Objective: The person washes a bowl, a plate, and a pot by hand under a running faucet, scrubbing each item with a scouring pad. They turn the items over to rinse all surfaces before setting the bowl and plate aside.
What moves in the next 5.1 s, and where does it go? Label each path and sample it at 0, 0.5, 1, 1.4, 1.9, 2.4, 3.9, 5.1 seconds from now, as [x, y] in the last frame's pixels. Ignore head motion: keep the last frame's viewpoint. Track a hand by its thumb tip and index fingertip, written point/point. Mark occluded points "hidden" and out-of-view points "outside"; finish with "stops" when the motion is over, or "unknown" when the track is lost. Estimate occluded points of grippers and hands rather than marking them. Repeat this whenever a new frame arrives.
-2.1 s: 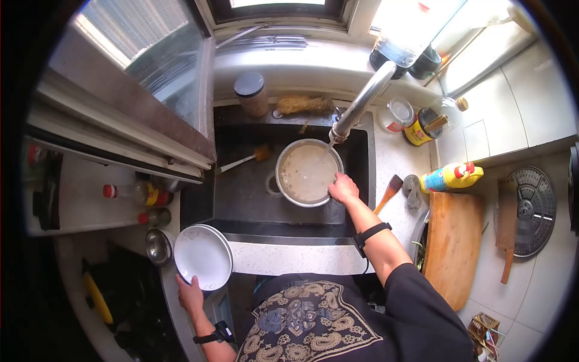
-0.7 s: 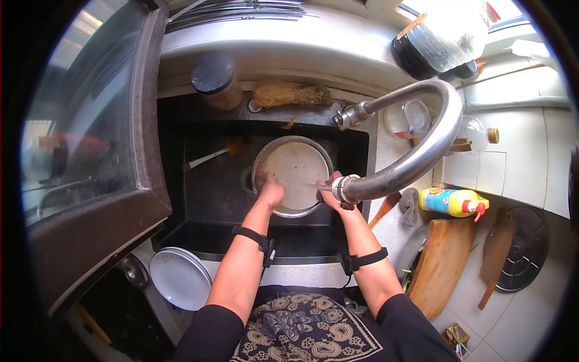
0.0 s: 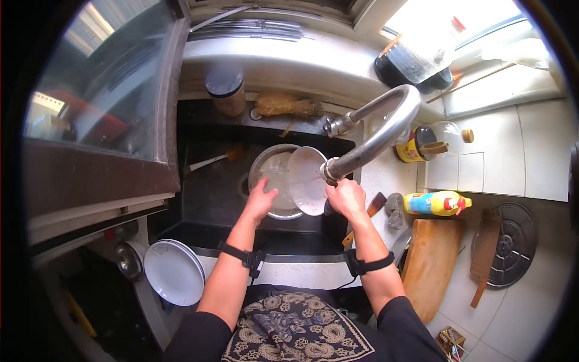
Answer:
large white bowl: [308, 181] [289, 195] [277, 195] [280, 203] [285, 208] [286, 213] [290, 220] [273, 199]
dark gray scouring pad: [329, 207] [319, 226] [261, 230] [301, 205] [300, 201] [291, 189] [305, 202] [287, 215]
left hand: [277, 191]/[265, 177] [267, 203]/[276, 194] [247, 202]/[266, 197] [254, 205]/[269, 197] [257, 208]/[271, 202] [262, 214]/[274, 208] [273, 241]/[280, 222] [252, 216]/[260, 198]
right hand: [330, 184]/[334, 189] [321, 205]/[321, 213] [268, 235]/[267, 225] [303, 210]/[302, 205] [300, 207]/[299, 201] [295, 196]/[293, 193] [307, 203]/[310, 198] [294, 231]/[287, 222]

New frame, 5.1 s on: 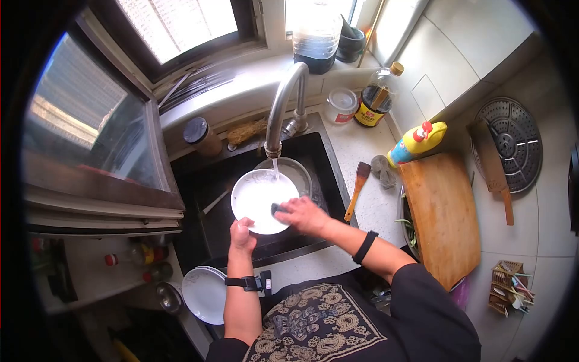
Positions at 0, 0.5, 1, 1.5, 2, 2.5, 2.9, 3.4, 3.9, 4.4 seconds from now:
large white bowl: [264, 202] [267, 195] [269, 193] [272, 202] [284, 205] [281, 204] [275, 199] [279, 192] [287, 190] [275, 194]
dark gray scouring pad: [278, 209] [275, 208] [285, 200] [290, 193] [258, 201] [273, 185] [296, 181] [308, 180] [264, 195] [312, 181]
left hand: [251, 220]/[254, 205] [250, 210]/[255, 202] [250, 205]/[257, 196] [252, 216]/[258, 206] [264, 222]/[266, 206] [263, 225]/[264, 207] [257, 212]/[264, 202] [245, 194]/[256, 186] [251, 197]/[263, 189] [241, 203]/[253, 193]
right hand: [289, 220]/[280, 214] [285, 215]/[279, 212] [292, 211]/[285, 206] [301, 210]/[293, 194] [274, 213]/[261, 203] [283, 201]/[277, 192] [299, 193]/[296, 175] [307, 189]/[312, 170] [267, 206]/[264, 195] [302, 184]/[307, 176]

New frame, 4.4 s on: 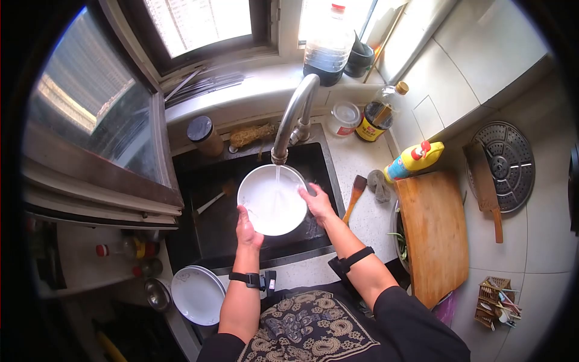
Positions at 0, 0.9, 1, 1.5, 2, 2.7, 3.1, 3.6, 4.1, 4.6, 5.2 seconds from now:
large white bowl: [273, 200] [270, 194] [270, 193] [288, 206] [284, 204] [293, 206] [286, 198] [265, 192] [270, 193] [274, 201] [265, 198]
dark gray scouring pad: [310, 190] [287, 195] [277, 201] [285, 169] [295, 169] [308, 171] [252, 200] [297, 183] [291, 184] [288, 178] [290, 183]
left hand: [239, 206]/[251, 197] [262, 209]/[269, 197] [263, 210]/[270, 198] [280, 223]/[282, 208] [279, 220]/[280, 209] [272, 205]/[277, 195] [270, 201]/[270, 188] [251, 210]/[251, 194] [249, 204]/[255, 192] [250, 209]/[259, 197] [235, 209]/[247, 197]
right hand: [300, 192]/[306, 185] [291, 226]/[286, 205] [281, 231]/[276, 211] [286, 173]/[285, 167] [278, 173]/[280, 170] [300, 170]/[300, 172] [253, 203]/[254, 193] [292, 180]/[296, 179] [285, 191]/[292, 185] [283, 187]/[285, 177] [286, 197]/[292, 183]

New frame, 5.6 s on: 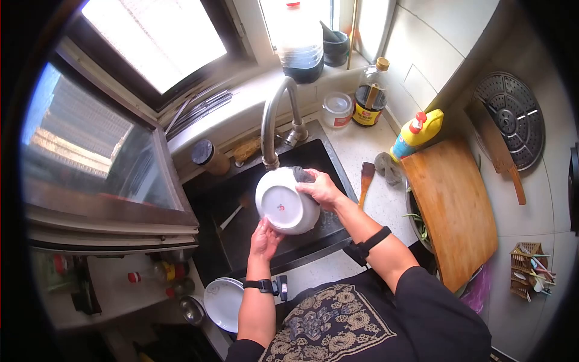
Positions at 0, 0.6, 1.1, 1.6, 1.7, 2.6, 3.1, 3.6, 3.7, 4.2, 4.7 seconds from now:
large white bowl: [287, 201] [290, 200] [277, 204] [250, 250] [234, 267] [229, 308] stops
dark gray scouring pad: [303, 176] [318, 221] [334, 212] [327, 218] [325, 217] [327, 208] [316, 202] [311, 198] [311, 198] hidden hidden
left hand: [262, 217]/[273, 211] [271, 219]/[275, 201] [259, 219]/[255, 199] [228, 270]/[222, 257] [218, 290]/[212, 279] [223, 326]/[219, 324] [246, 261]/[243, 253] [276, 209]/[271, 207] [278, 208]/[274, 205] [282, 211]/[272, 205] [283, 209]/[274, 202]
right hand: [295, 188]/[295, 176] [329, 220]/[316, 216] [335, 220]/[332, 206] [328, 225]/[324, 212] [326, 224]/[322, 211] [323, 216]/[327, 203] [313, 208]/[316, 197] [310, 200]/[312, 190] [311, 201]/[313, 189] [316, 193]/[316, 185] [302, 196]/[308, 196]

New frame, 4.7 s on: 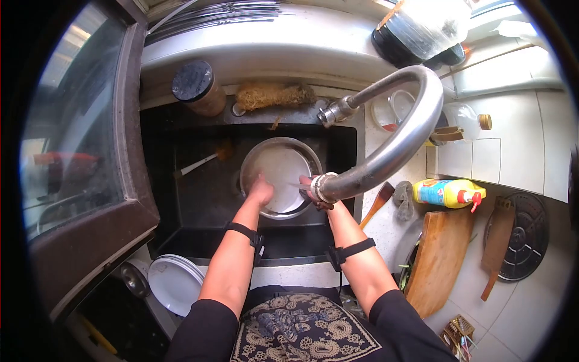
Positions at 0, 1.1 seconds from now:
left hand: [270, 186]/[260, 170] [261, 214]/[259, 193]
right hand: [299, 181]/[304, 180] [318, 203]/[325, 191]

